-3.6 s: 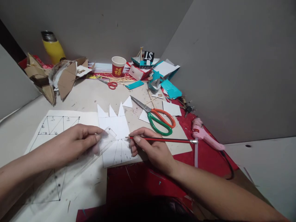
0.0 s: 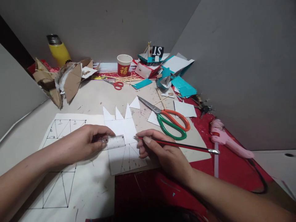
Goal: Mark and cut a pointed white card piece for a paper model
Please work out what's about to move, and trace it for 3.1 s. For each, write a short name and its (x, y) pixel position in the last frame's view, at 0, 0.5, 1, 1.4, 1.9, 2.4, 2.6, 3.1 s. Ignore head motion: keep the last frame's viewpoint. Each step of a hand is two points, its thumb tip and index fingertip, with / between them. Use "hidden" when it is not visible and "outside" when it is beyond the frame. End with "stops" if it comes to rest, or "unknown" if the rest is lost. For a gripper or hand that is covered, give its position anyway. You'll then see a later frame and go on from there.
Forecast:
clear plastic ruler: hidden (101, 144) (101, 145) (100, 145) (97, 145) (97, 144) (96, 144) (95, 146)

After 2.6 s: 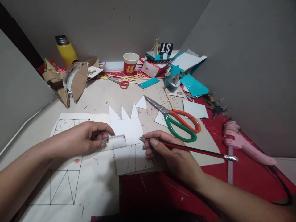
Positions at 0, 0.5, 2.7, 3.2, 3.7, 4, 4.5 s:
clear plastic ruler: (103, 144) (102, 145) (84, 155) (88, 155) (103, 140) (104, 141) (105, 142)
left hand: (108, 144)/(114, 139) (107, 146)/(111, 142) (104, 154)/(107, 157) (109, 159)/(112, 154) (110, 139)/(119, 139) (112, 140)/(122, 135) (111, 141)/(124, 137)

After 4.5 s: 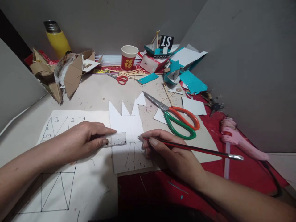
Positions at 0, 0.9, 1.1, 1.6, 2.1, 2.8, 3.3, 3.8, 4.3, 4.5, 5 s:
red and black pencil: (190, 148) (190, 148) (190, 148) (188, 148) (234, 173) (169, 160) (167, 161) (167, 162) (166, 160) stops
left hand: (109, 141)/(122, 135) (107, 139)/(117, 134) stops
right hand: (147, 138)/(142, 139) (147, 138)/(142, 139) (147, 138)/(142, 139) (146, 138)/(141, 138) (156, 150)/(146, 154) (135, 149)/(130, 150) (134, 149)/(128, 150) stops

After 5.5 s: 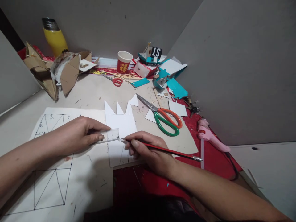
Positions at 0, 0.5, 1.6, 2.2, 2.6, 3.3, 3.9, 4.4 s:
clear plastic ruler: (96, 138) (95, 144) (152, 172) (148, 175) (142, 163) (131, 156) (125, 150) (123, 149)
red and black pencil: (161, 149) (173, 155) (185, 196) (180, 198) (183, 177) (167, 142) (150, 132) (149, 132)
left hand: (104, 137)/(111, 132) (102, 106)/(94, 108) (133, 205)/(140, 199) (127, 190)/(135, 172) (124, 179)/(130, 165) (137, 201)/(139, 193) (137, 193)/(134, 175) (137, 193)/(132, 174)
right hand: (130, 141)/(124, 140) (142, 138)/(137, 126) (165, 182)/(150, 164) (160, 190)/(143, 172) (163, 162)/(147, 154) (151, 133)/(137, 135) (136, 127)/(126, 130) (134, 128)/(125, 130)

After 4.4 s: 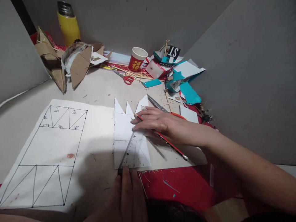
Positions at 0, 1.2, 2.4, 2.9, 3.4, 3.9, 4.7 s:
red and black pencil: (161, 137) (161, 136) (159, 138) (180, 147) (163, 149) (156, 150) (156, 150)
left hand: (143, 201)/(139, 179) (141, 197)/(138, 178) (135, 192)/(133, 176) (135, 192)/(132, 176) (135, 192)/(132, 177) (133, 193)/(128, 175) (135, 192)/(127, 177)
right hand: (145, 131)/(134, 131) (144, 131)/(134, 131) (147, 130)/(133, 128) (144, 146)/(128, 142) (138, 144)/(127, 136) (137, 149)/(127, 139) (137, 151)/(128, 137)

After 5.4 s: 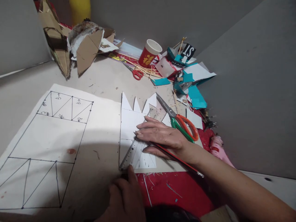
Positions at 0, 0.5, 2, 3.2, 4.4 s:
red and black pencil: (168, 154) (169, 154) (160, 132) (158, 127) (198, 150)
right hand: (145, 151)/(137, 137) (146, 151)/(138, 137) (144, 124)/(141, 109) (143, 121)/(139, 104) (160, 142)/(135, 130)

